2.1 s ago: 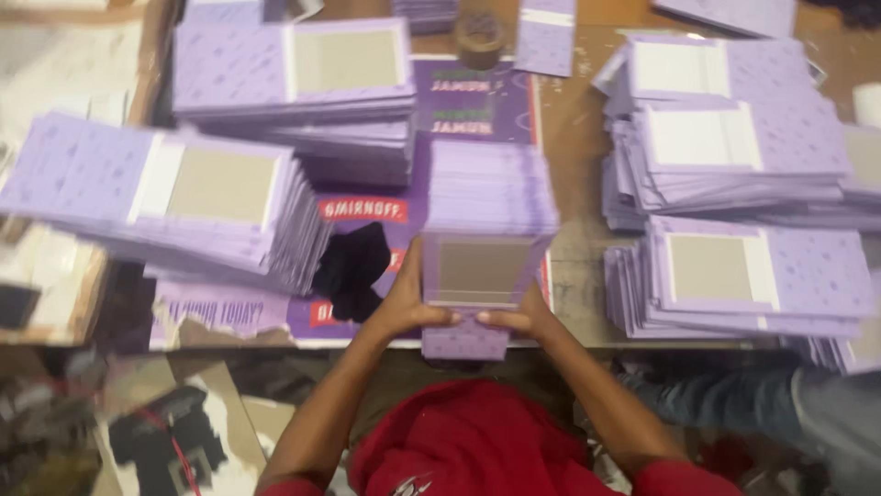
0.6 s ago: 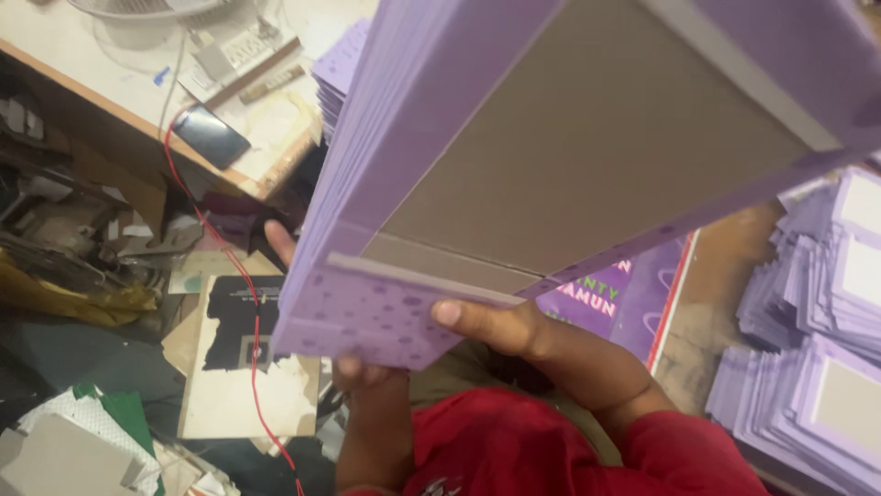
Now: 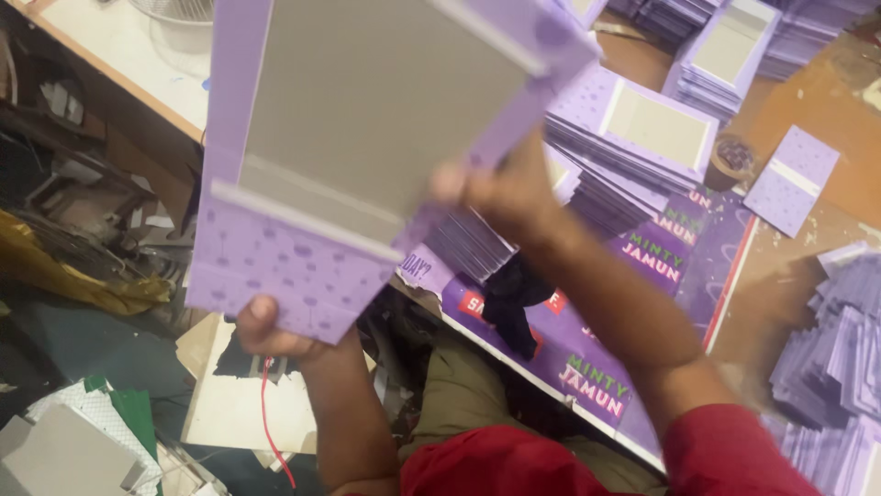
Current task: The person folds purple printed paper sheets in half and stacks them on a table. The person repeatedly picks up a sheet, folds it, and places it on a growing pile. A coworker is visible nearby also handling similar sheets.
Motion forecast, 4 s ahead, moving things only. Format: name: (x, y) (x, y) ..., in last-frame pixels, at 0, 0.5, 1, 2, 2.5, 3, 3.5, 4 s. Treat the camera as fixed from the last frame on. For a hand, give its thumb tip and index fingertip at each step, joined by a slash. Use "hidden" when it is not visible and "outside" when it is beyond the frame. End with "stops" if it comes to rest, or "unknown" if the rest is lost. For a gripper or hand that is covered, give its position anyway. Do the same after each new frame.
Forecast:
neat stack of purple dotted sheets: (379, 145) (231, 7) outside outside outside outside outside hidden
left hand: (264, 303)/(276, 234) (214, 123)/(213, 81) (242, 42)/(248, 17) outside/(303, 6) outside/(350, 20) outside/(282, 9) (377, 167)/(361, 147) (643, 383)/(645, 366)
right hand: (430, 195)/(427, 96) outside outside (667, 71)/(717, 18) unknown

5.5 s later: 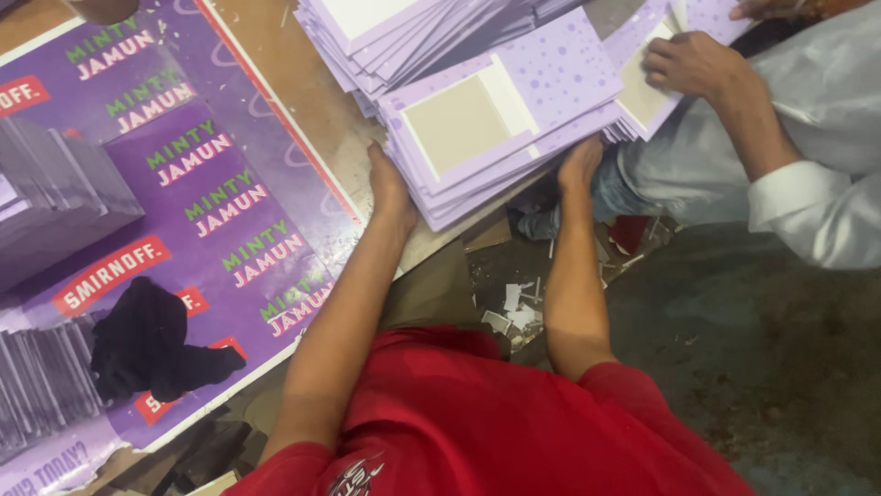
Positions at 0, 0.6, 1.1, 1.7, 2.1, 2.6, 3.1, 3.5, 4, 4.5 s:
loose stack of purple dotted sheets: (498, 117) (497, 119) (493, 158) (489, 188) (484, 194) (368, 269) (279, 208) (271, 145) (239, 146) (267, 154)
left hand: (375, 145)/(411, 142) (373, 121)/(409, 122) (383, 114)/(409, 118) (382, 111)/(412, 125) (394, 114)/(432, 134) (241, 263)/(263, 254) (120, 269)/(164, 242) (107, 193)/(150, 167) (84, 264)/(124, 227) (225, 262)/(189, 243)
right hand: (599, 122)/(586, 120) (617, 135)/(593, 131) (577, 182)/(554, 175) (615, 210)/(563, 189) (604, 219)/(564, 199) (482, 223)/(447, 216) (345, 116)/(327, 129) (354, 64)/(335, 72) (360, 89)/(342, 90) (345, 179)/(358, 142)

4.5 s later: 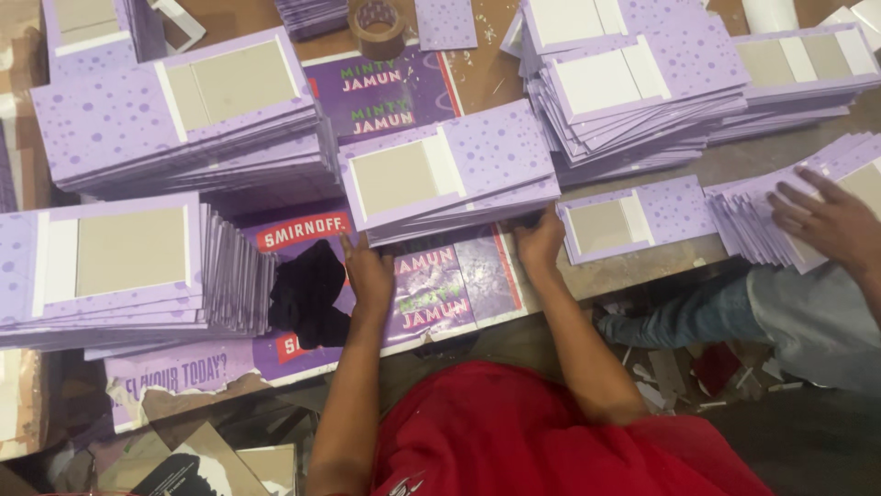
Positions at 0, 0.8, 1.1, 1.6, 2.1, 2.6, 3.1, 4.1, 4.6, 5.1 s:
loose stack of purple dotted sheets: (449, 176) (435, 174) (432, 174) (432, 179) (428, 203) (424, 196) stops
single purple dotted sheet: hidden hidden hidden hidden hidden (433, 179) (426, 175) (400, 296) (415, 298) (411, 295)
left hand: (385, 248)/(366, 222) (376, 250)/(357, 226) (358, 254)/(349, 232) (354, 259)/(353, 242) (379, 228)/(333, 214) (389, 224)/(355, 209) (387, 223)/(353, 210) (372, 329)/(365, 318) (397, 346)/(392, 316) (457, 289)/(450, 250)
right hand: (506, 218)/(531, 192) (494, 229)/(523, 202) (494, 239)/(523, 202) (495, 236)/(522, 198) (525, 203)/(541, 187) (511, 161)/(542, 159) (510, 161)/(538, 160) (499, 279)/(494, 254) (480, 282)/(493, 273) (461, 266)/(479, 247)

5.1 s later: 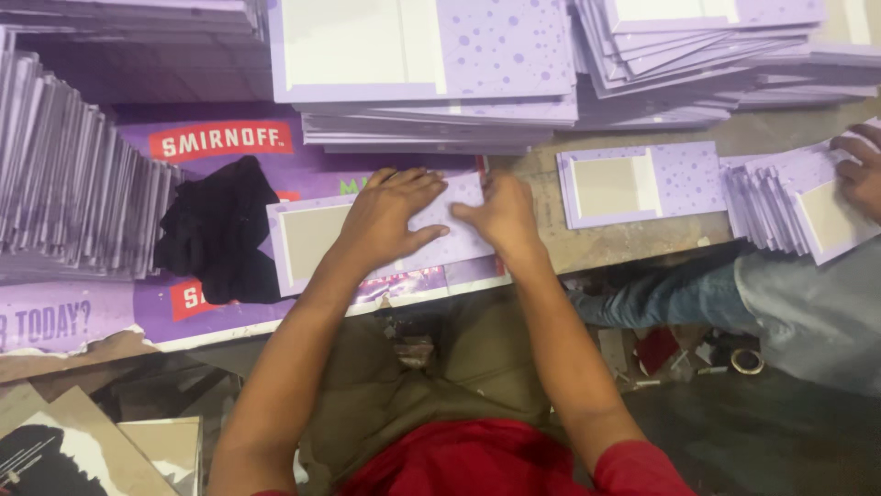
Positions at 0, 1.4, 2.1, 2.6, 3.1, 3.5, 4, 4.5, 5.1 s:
left hand: (446, 232)/(444, 178) (439, 235)/(435, 166) (440, 236)/(435, 169) (428, 211)/(418, 173) (393, 193)/(373, 163) (399, 196)/(374, 166) (398, 179)/(378, 154) (403, 216)/(373, 170) (420, 251)/(390, 211)
right hand: (453, 207)/(479, 185) (449, 222)/(478, 200) (457, 255)/(491, 216) (467, 240)/(471, 214) (472, 218)/(473, 191) (461, 224)/(469, 195) (450, 234)/(461, 215) stops

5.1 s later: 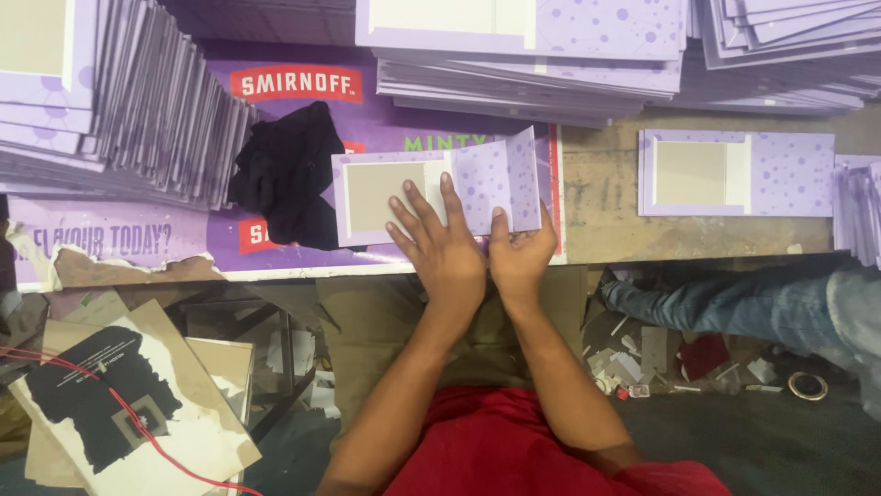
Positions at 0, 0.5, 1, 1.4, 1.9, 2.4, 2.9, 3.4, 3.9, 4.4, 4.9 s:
single purple dotted sheet: (436, 193) (425, 194) (433, 192) (489, 183) (747, 373) (698, 343) (642, 319) (623, 291) (604, 297) stops
black cloth: (288, 174) (288, 174) (288, 174) (288, 174) (332, 169) (473, 186) (364, 140) (421, 226) (347, 180) (353, 205) (282, 214)
left hand: (465, 221)/(441, 174) (448, 170)/(428, 113) (459, 171)/(422, 127) (368, 230)/(342, 200) (344, 138)/(342, 124) (477, 188)/(460, 174) (406, 177)/(396, 164) (464, 245)/(452, 236) (385, 157)/(338, 139) (382, 172)/(371, 157) (282, 171)/(258, 166)
right hand: (497, 212)/(512, 189) (495, 215)/(513, 187) (496, 214)/(508, 190) (539, 230)/(567, 204) (729, 354)/(723, 324) (692, 345)/(685, 302) (644, 321)/(638, 296) (642, 321)/(633, 290) (629, 318)/(627, 282) (628, 317)/(634, 282) (633, 321)/(640, 290)

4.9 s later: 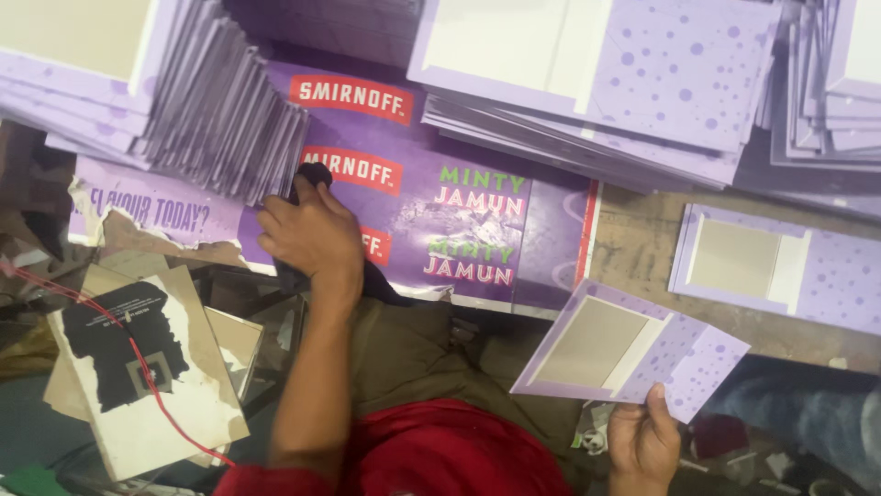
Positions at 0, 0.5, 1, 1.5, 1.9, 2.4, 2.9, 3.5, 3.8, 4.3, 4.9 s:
single purple dotted sheet: (633, 350) (612, 342) (621, 353) (646, 361) (666, 364) (629, 356) (631, 376) (556, 324) (562, 329) (593, 342) (457, 232)
black cloth: (324, 220) (473, 250) (353, 251) (333, 230) (460, 267) (400, 265) (346, 241) (398, 283) (249, 239) (313, 244) (465, 398)
left hand: (331, 182)/(310, 173) (515, 245)/(521, 221) (400, 213)/(399, 199) (377, 195)/(373, 177) (490, 266)/(490, 249) (418, 236)/(416, 232) (352, 156)/(345, 153) (440, 275)/(448, 265) (271, 246)/(268, 240) (346, 203)/(342, 199) (495, 374)/(498, 381)
right hand: (656, 388)/(669, 356) (641, 377)/(659, 342) (646, 379)/(656, 340) (660, 378)/(659, 339) (663, 371)/(659, 355) (644, 376)/(638, 341) (644, 380)/(637, 351) (590, 360)/(586, 326) (596, 379)/(596, 347) (624, 392)/(625, 361) (514, 267)/(537, 240)

